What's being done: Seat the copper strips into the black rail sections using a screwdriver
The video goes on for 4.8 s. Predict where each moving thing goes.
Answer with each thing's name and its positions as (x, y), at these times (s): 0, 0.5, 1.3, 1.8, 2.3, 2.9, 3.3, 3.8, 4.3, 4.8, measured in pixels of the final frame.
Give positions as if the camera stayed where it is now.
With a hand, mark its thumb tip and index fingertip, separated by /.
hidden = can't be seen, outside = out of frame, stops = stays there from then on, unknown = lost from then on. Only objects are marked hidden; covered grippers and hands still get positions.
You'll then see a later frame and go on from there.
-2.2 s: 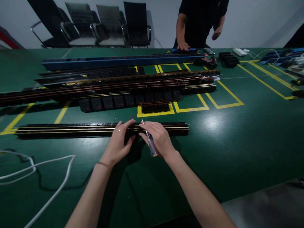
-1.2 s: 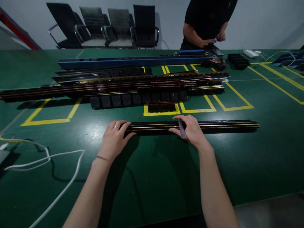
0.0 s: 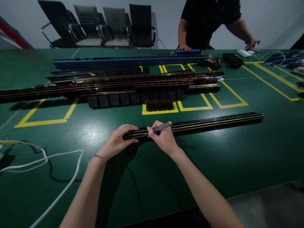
clear purple-handled screwdriver: (160, 128) (164, 125) (167, 124) (167, 124) (165, 125) (167, 126) (166, 127) (165, 128) (163, 129) (166, 127)
long black rail with brass-colored strips: (195, 125) (197, 126) (189, 127) (180, 126) (162, 127) (140, 128) (134, 128) (127, 129) (120, 130) (112, 129)
left hand: (137, 140)/(138, 130) (149, 137)/(149, 127) (152, 137)/(153, 125) (143, 134)/(148, 121) (145, 131)/(142, 120) (143, 130)/(143, 120) (133, 131)/(136, 121) (144, 131)/(135, 123) (149, 135)/(143, 125) (141, 132)/(140, 123)
right hand: (146, 129)/(151, 134) (152, 124)/(156, 131) (154, 123)/(158, 129) (153, 123)/(157, 128) (154, 125)/(157, 128) (155, 124)/(159, 128) (154, 125)/(158, 129) (152, 126)/(157, 130) (150, 128)/(155, 132) (153, 126)/(158, 130)

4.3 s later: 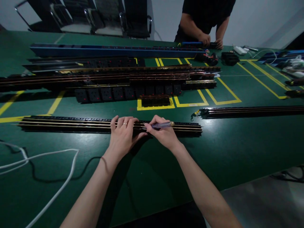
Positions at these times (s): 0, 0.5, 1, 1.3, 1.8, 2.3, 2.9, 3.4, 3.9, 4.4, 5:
clear purple-handled screwdriver: (160, 125) (162, 123) (161, 124) (164, 122) (165, 122) (164, 123) (167, 120) (179, 114) (152, 129) (147, 132) (150, 132)
long black rail with brass-colored strips: (113, 126) (104, 125) (96, 125) (93, 124) (88, 123) (83, 124) (84, 123) (75, 124) (99, 123) (131, 130) (165, 131)
left hand: (144, 132)/(138, 121) (136, 128)/(135, 119) (140, 128)/(138, 118) (143, 131)/(145, 116) (138, 126)/(138, 116) (139, 126)/(139, 117) (136, 125)/(134, 116) (125, 124)/(121, 117) (123, 127)/(123, 118) (133, 133)/(134, 121) (134, 139)/(132, 125)
right hand: (145, 124)/(151, 129) (149, 122)/(154, 127) (149, 122)/(154, 127) (152, 119)/(156, 124) (152, 119)/(156, 124) (153, 120)/(157, 124) (156, 118)/(160, 124) (170, 111)/(170, 116) (146, 129)/(144, 118) (142, 135)/(143, 122) (144, 136)/(146, 125)

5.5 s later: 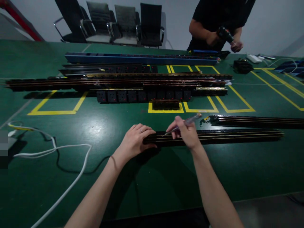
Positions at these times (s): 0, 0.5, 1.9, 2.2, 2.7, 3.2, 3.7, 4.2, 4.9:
clear purple-handled screwdriver: (184, 124) (159, 145) (170, 137) (172, 135) (171, 135) (170, 136) (171, 135) (174, 133) (174, 133)
long black rail with brass-colored strips: (209, 137) (207, 136) (194, 133) (193, 133) (177, 131) (165, 131) (153, 129) (143, 128) (130, 123)
left hand: (155, 144)/(154, 132) (142, 144)/(145, 132) (144, 136)/(146, 126) (153, 135)/(152, 126) (147, 134)/(150, 122) (147, 133)/(146, 120) (143, 132)/(146, 122) (145, 133)/(143, 123) (138, 129)/(144, 119)
right hand: (175, 116)/(167, 127) (146, 144)/(146, 143) (157, 137)/(156, 135) (158, 136)/(157, 135) (160, 134)/(159, 134) (159, 135)/(157, 134) (160, 134)/(158, 134) (161, 134)/(159, 133) (161, 132)/(160, 132)

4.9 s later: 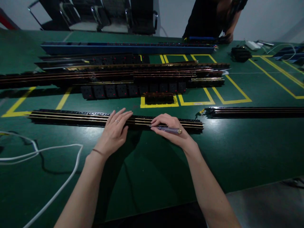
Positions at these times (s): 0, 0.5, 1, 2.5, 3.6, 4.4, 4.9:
clear purple-handled screwdriver: (167, 129) (167, 128) (168, 129) (172, 127) (144, 131) (186, 147) (192, 50)
long black rail with brass-colored strips: (119, 121) (108, 118) (97, 120) (75, 115) (63, 114) (89, 115) (21, 11)
left hand: (130, 126)/(135, 115) (133, 123)/(129, 112) (140, 126)/(135, 115) (134, 123)/(132, 115) (118, 118)/(118, 113) (119, 119)/(117, 109) (108, 120)/(105, 113)
right hand: (153, 129)/(153, 128) (155, 128)/(153, 127) (154, 128)/(153, 128) (158, 127)/(157, 126) (134, 128)/(135, 116) (179, 143)/(178, 132) (193, 49)/(175, 34)

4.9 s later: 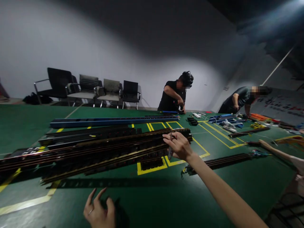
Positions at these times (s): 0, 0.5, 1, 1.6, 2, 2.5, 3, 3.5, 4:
clear purple-handled screwdriver: (171, 147) (148, 125) (150, 134) (149, 153) (147, 171) (151, 189) (154, 185) (149, 155) (147, 155)
long black rail with brass-colored strips: (121, 158) (100, 137) (108, 135) (126, 138) stops
short black rail with copper strips: (152, 163) (152, 163) (152, 163) (152, 163) (152, 162) (157, 179) (160, 177) (147, 159) (147, 153)
medium black socket rail with copper strips: (129, 162) (129, 162) (129, 162) (129, 162) (129, 162) (129, 162) (129, 164) (133, 175) (142, 195)
left hand: (108, 197)/(105, 189) (109, 194)/(110, 188) (112, 192)/(111, 189) (114, 192)/(114, 189) (114, 192)/(114, 188) (122, 184)/(122, 177) (127, 166)/(125, 160) (125, 180)/(124, 171) (129, 206)/(133, 193)
right hand: (171, 146)/(162, 141) (148, 123)/(141, 120) (148, 134)/(148, 129) (144, 153)/(143, 146) (144, 169)/(142, 160) (146, 187)/(145, 176) (150, 184)/(150, 172) (146, 156)/(144, 149) (144, 155)/(144, 151)

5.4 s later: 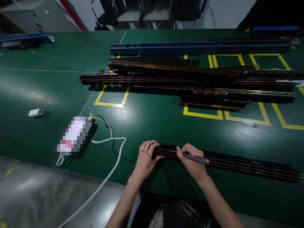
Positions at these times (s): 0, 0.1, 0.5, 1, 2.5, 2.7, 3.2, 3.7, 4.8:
clear purple-handled screwdriver: (194, 158) (197, 155) (201, 159) (204, 162) (216, 164) (218, 165) (226, 167) (227, 165) (250, 170)
medium black socket rail with copper strips: (227, 163) (227, 162) (225, 162) (213, 160) (182, 157) (179, 157) (171, 155) (162, 154) (153, 152)
left hand: (160, 154)/(159, 144) (159, 154)/(159, 144) (174, 156)/(178, 147) (189, 160)/(189, 150) (184, 160)/(191, 153) (186, 158)/(194, 154) (190, 159)/(196, 152) (190, 162)/(195, 151) (199, 163)/(200, 154)
right hand: (178, 147)/(184, 157) (181, 147)/(187, 157) (185, 149)/(192, 159) (189, 152)/(194, 161) (201, 155)/(206, 163) (201, 156)/(206, 163) (208, 157)/(212, 164) (210, 156)/(214, 164) (227, 159)/(230, 167)

